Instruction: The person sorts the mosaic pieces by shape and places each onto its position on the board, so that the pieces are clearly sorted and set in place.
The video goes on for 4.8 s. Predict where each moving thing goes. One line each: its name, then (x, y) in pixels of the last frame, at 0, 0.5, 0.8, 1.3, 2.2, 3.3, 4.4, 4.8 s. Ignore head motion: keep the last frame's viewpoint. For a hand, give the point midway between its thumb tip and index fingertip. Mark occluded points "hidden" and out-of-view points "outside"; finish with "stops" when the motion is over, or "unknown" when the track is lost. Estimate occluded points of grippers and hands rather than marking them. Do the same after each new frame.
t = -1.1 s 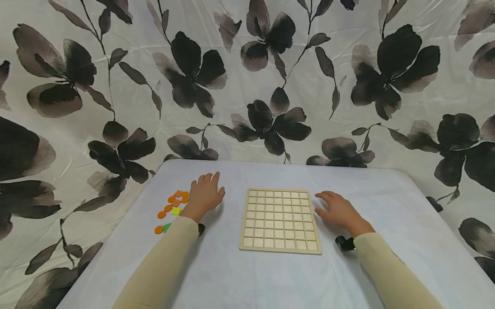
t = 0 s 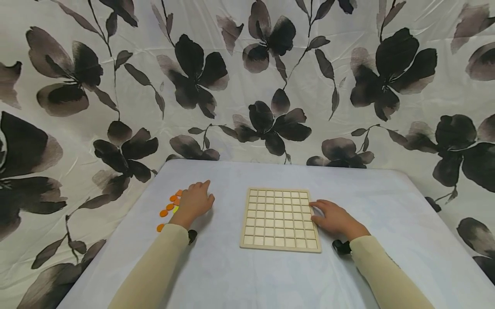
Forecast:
red square tile: hidden hidden hidden hidden (195, 203) (196, 204) (217, 202) (222, 202)
left hand: (204, 188) (195, 191) (193, 192) (189, 194) (189, 202) (189, 208) (211, 202) (217, 203)

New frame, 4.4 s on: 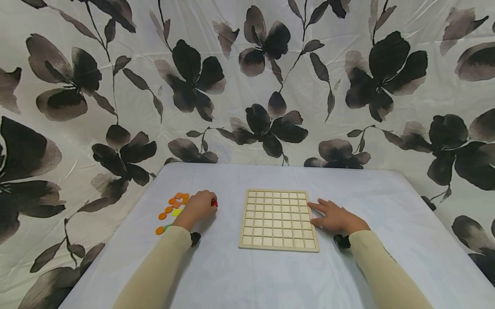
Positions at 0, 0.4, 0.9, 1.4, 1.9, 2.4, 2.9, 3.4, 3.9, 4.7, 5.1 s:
red square tile: (215, 204) (221, 204) (228, 206) (234, 207) (242, 209) (248, 210) (250, 211) stops
left hand: (209, 204) (215, 205) (222, 206) (229, 207) (237, 208) (244, 211) (246, 212) (246, 213) (246, 213) (232, 209) (223, 208)

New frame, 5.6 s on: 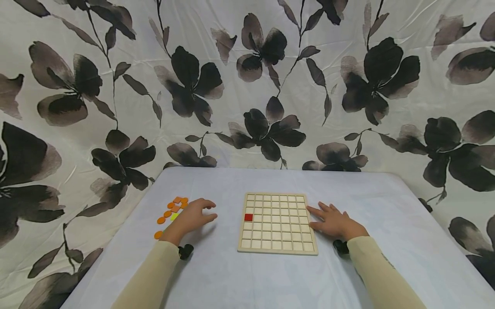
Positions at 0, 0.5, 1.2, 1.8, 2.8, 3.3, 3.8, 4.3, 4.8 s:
orange square tile: hidden hidden hidden (183, 218) (190, 216) (201, 212) (213, 210) (222, 210) (234, 212)
left hand: (209, 210) (197, 211) (188, 214) (181, 219) (185, 216) (198, 211) (208, 210) (217, 210) (229, 212)

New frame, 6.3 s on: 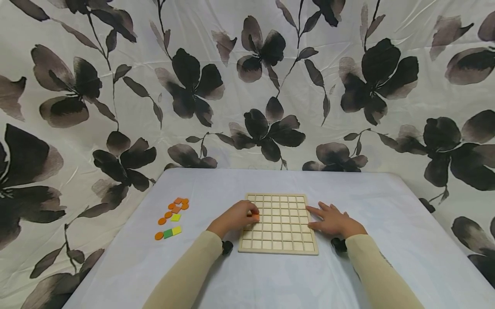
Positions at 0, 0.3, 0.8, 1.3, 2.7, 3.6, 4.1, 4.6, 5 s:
left hand: (251, 217) (253, 217) (253, 217) (254, 216) (231, 213) (198, 216) (186, 218) (177, 221) (173, 225)

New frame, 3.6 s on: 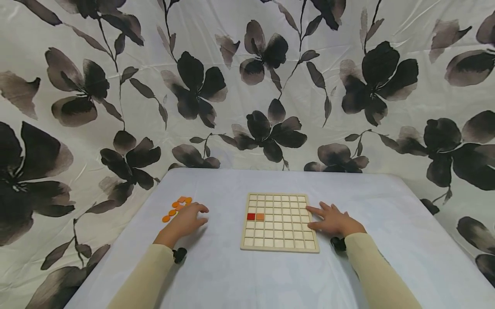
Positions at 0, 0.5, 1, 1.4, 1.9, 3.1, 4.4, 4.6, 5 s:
yellow square tile: hidden hidden hidden (182, 226) (182, 226) (203, 216) (239, 212) (244, 212) (252, 214)
left hand: (202, 215) (189, 217) (181, 220) (177, 224) (176, 226) (199, 216) (235, 213) (239, 213) (248, 214)

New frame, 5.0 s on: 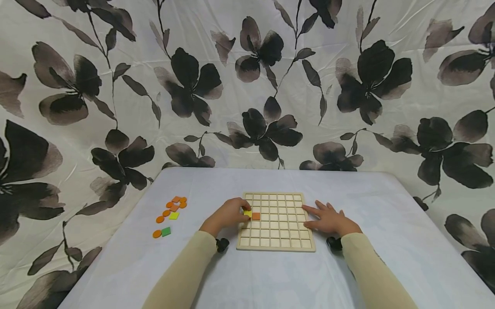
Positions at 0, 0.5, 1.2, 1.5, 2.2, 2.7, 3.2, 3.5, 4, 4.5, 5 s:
yellow square tile: (247, 214) (253, 213) (259, 214) (263, 215) stops
left hand: (243, 214) (249, 214) (255, 214) (258, 214) (261, 215) (257, 213) (248, 214) (242, 216) (232, 216) (216, 216) (197, 218)

